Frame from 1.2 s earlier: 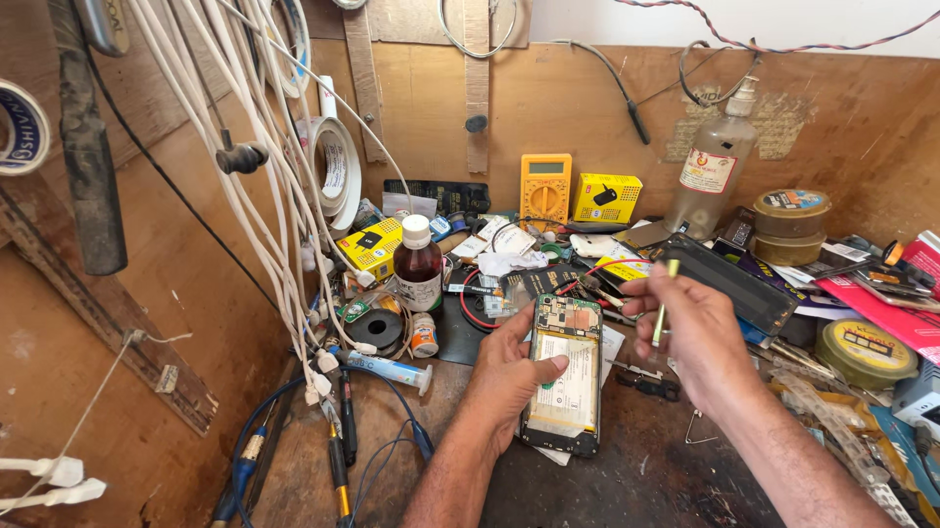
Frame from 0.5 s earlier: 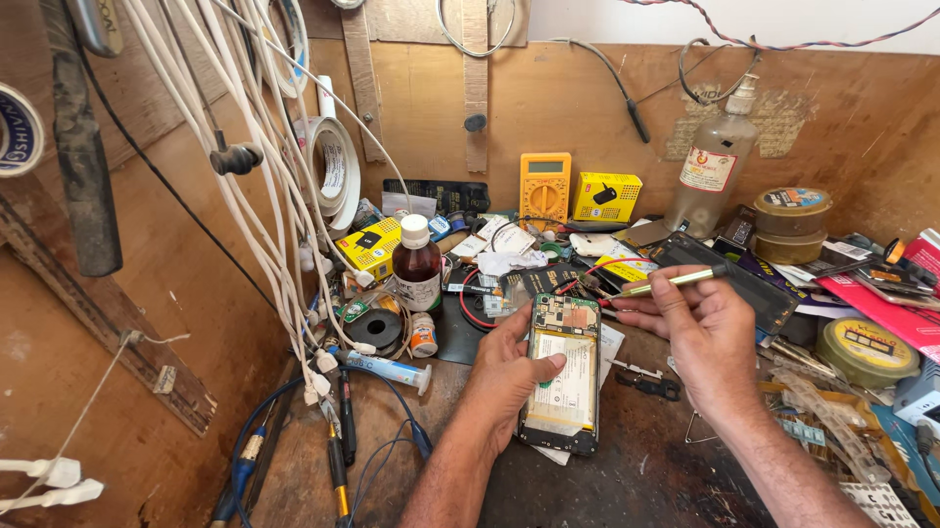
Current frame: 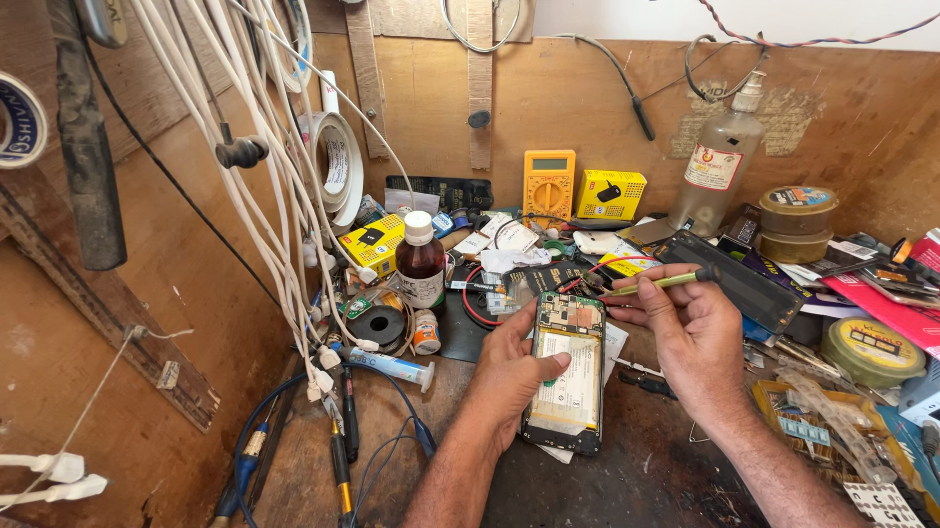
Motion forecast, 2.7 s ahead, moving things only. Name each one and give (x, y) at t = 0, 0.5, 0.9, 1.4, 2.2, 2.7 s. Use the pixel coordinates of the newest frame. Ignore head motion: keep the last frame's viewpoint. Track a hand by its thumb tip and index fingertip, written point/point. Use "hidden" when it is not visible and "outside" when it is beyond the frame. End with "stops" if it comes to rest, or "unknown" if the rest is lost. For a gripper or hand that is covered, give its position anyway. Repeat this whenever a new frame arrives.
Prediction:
small yellow-green precision screwdriver: (656, 283) (639, 288) (637, 291) (636, 296) (631, 279) (663, 286)
left hand: (568, 362)/(557, 299) (568, 364)/(555, 300) (567, 364)/(556, 300) (568, 362)/(553, 299) (573, 370)/(563, 300) (567, 362)/(541, 323)
right hand: (648, 283)/(638, 279) (638, 308)/(652, 313) (637, 307)/(650, 309) (637, 312)/(647, 304) (606, 287)/(604, 280) (651, 302)/(660, 299)

